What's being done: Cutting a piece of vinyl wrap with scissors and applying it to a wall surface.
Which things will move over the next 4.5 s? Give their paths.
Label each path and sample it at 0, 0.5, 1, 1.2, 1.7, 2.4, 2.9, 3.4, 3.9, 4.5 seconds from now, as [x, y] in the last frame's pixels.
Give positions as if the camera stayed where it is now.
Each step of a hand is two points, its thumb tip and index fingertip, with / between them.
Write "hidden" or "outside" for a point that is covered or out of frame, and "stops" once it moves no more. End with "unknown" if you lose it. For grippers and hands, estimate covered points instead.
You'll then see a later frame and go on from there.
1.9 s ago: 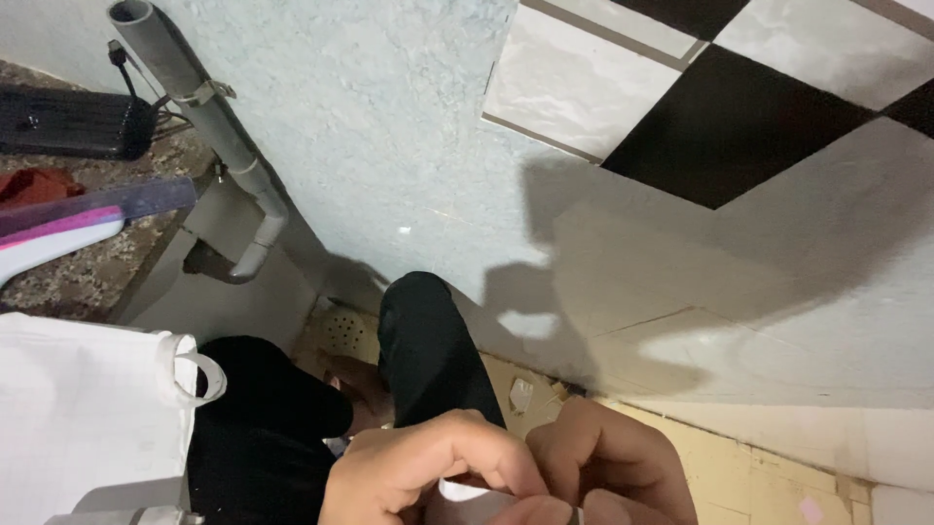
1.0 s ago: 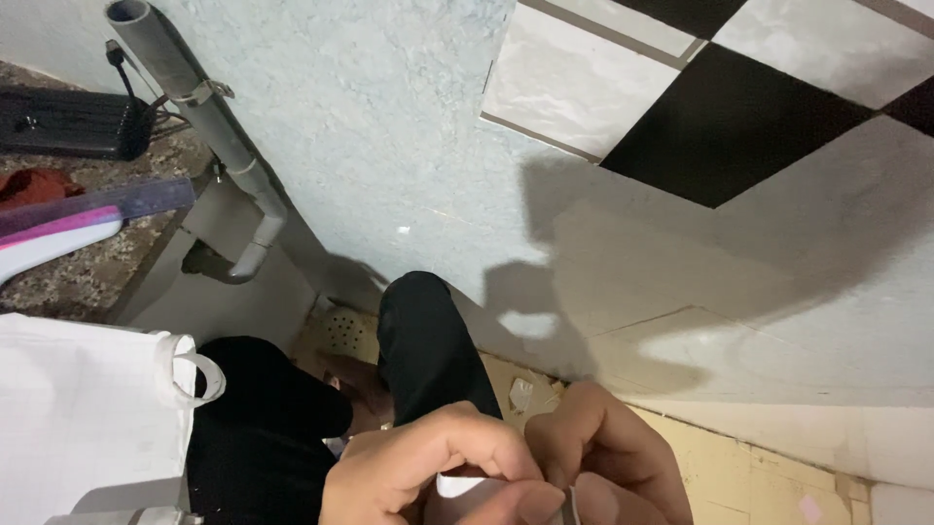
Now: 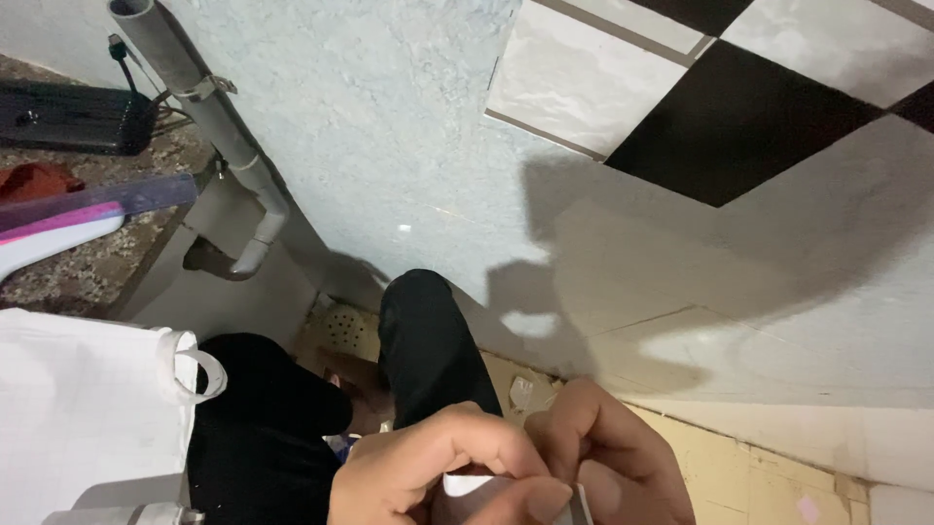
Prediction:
white marble-patterned vinyl piece: [474, 494] [476, 496] [472, 499] [463, 499] [495, 495] [423, 444] [431, 500] [425, 510] [433, 512] [434, 501]
left hand: [572, 476]/[548, 500] [574, 486]/[542, 505] [569, 487]/[539, 506] [551, 476]/[523, 494] [508, 404]/[513, 400] [476, 424]/[469, 434] [511, 493]/[487, 519] [512, 508]/outside [519, 508]/[472, 507] [497, 520]/[495, 500]
right hand: [583, 473]/[562, 483] [585, 480]/[566, 493] [582, 489]/[564, 491] [569, 491]/[551, 459] [504, 442]/[515, 444] [495, 429]/[500, 444] [510, 484]/[511, 502] [510, 505]/[511, 512] [494, 487]/[490, 482] [478, 499]/outside

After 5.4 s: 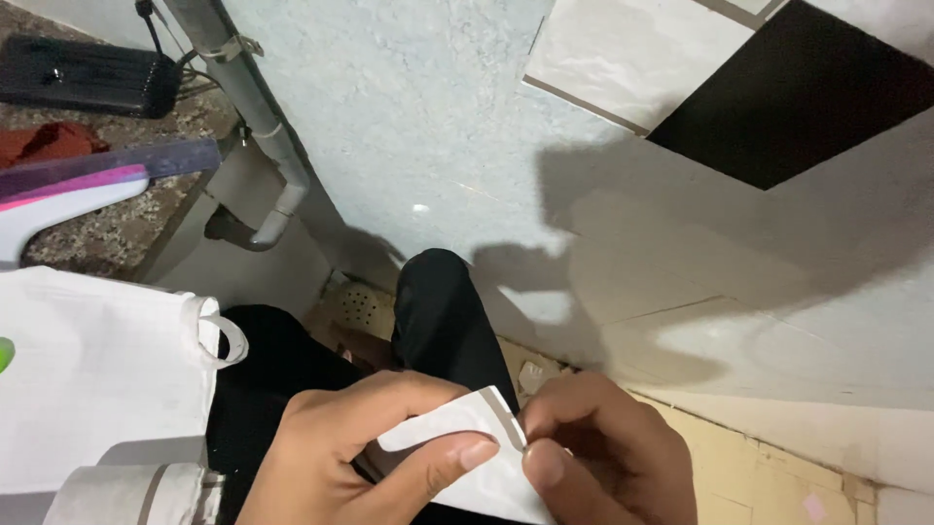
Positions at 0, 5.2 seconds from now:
white marble-patterned vinyl piece: [470, 452] [451, 517]
left hand: [486, 438]/[478, 425] outside

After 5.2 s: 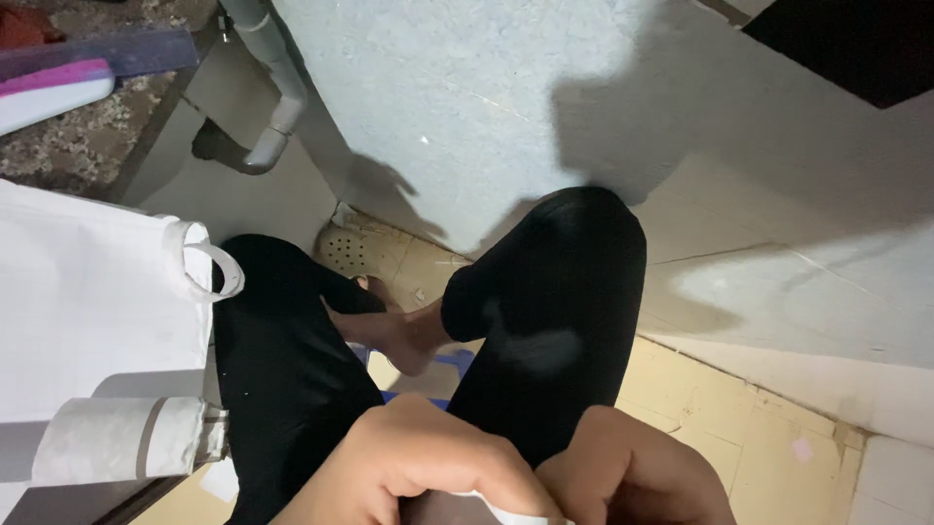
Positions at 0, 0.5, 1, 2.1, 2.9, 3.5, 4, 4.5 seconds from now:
white marble-patterned vinyl piece: [474, 510] [484, 506] [492, 503] [492, 498] [497, 495] [482, 485] [480, 462] [480, 427]
left hand: outside outside outside outside outside/[563, 524] [540, 492]/[527, 512] [543, 475]/[529, 438] [552, 482]/[535, 333]

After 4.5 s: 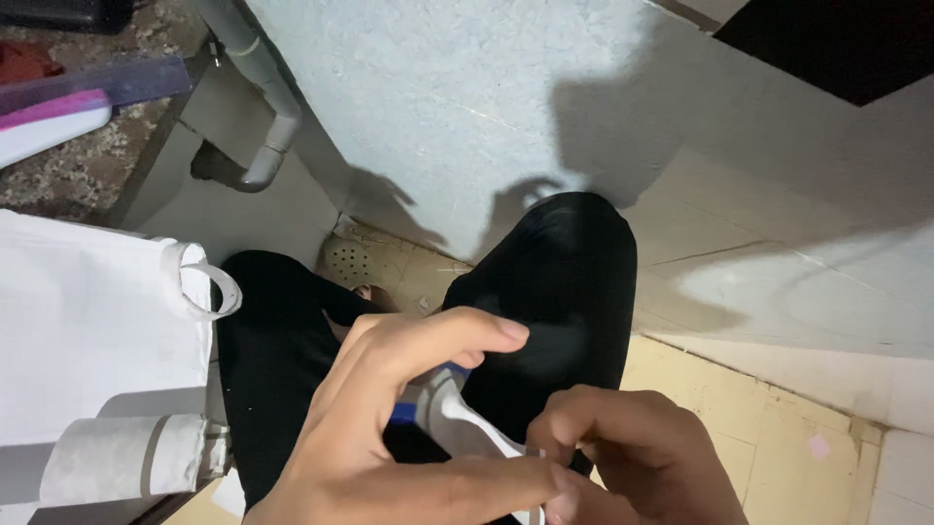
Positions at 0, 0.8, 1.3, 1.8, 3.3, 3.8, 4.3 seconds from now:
white marble-patterned vinyl piece: [470, 435] [482, 465] [478, 446] [464, 465] [468, 513] [485, 513] [501, 513]
left hand: [541, 487]/[519, 341] [525, 463]/[535, 370] [514, 448]/[535, 390] [479, 455]/[540, 369] outside/[520, 520] unknown
right hand: [544, 480]/[563, 482] [528, 494]/[544, 495] [519, 487]/[551, 503] [533, 486]/[528, 474] [517, 445]/[535, 453] [501, 410]/[527, 414] [541, 494]/[489, 450]

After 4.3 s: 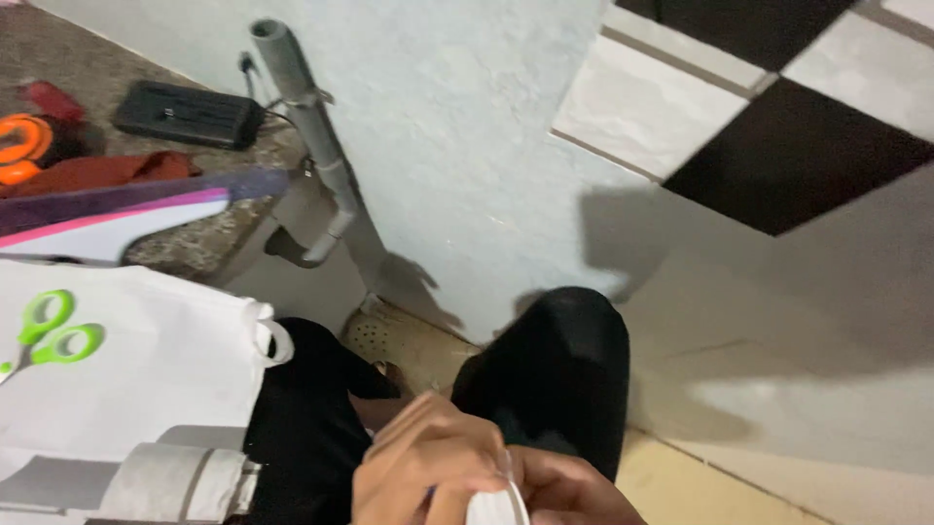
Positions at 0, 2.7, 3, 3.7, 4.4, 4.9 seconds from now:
white marble-patterned vinyl piece: [496, 508] hidden [927, 346] outside outside outside

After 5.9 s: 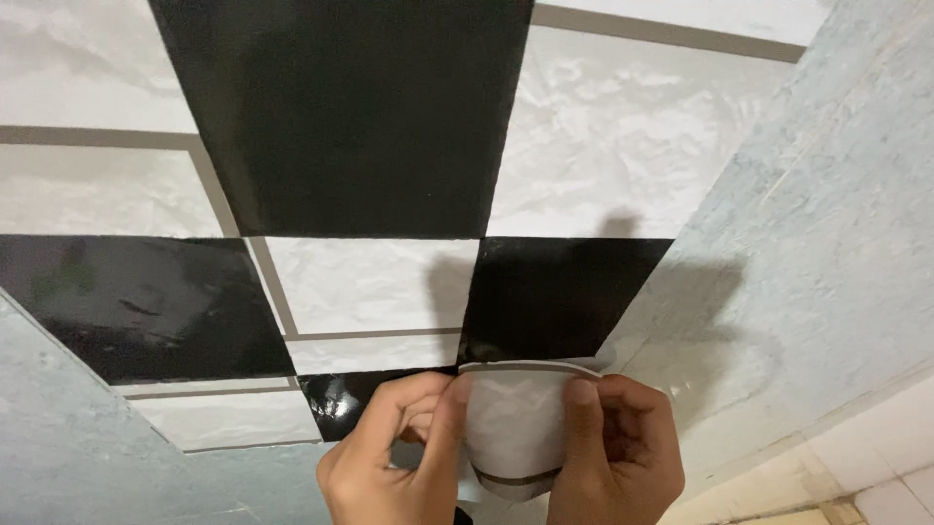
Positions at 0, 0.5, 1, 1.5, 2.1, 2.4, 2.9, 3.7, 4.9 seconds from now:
white marble-patterned vinyl piece: [518, 427] [517, 430] [518, 431] [517, 436] [516, 436] [513, 435] [511, 433] [533, 422] [527, 457]
left hand: [461, 374]/[452, 387] [460, 378]/[453, 395] [461, 379]/[456, 400] [462, 378]/[457, 401] [460, 378]/[455, 398] [459, 380]/[458, 400] [457, 381]/[456, 391] [455, 386]/[452, 394] [427, 413]/[458, 397]
right hand: [581, 382]/[589, 395] [583, 381]/[590, 393] [582, 376]/[583, 390] [583, 375]/[583, 387] [584, 373]/[582, 391] [578, 369]/[586, 386] [569, 365]/[601, 382] [504, 368]/[631, 359] [565, 368]/[714, 331]

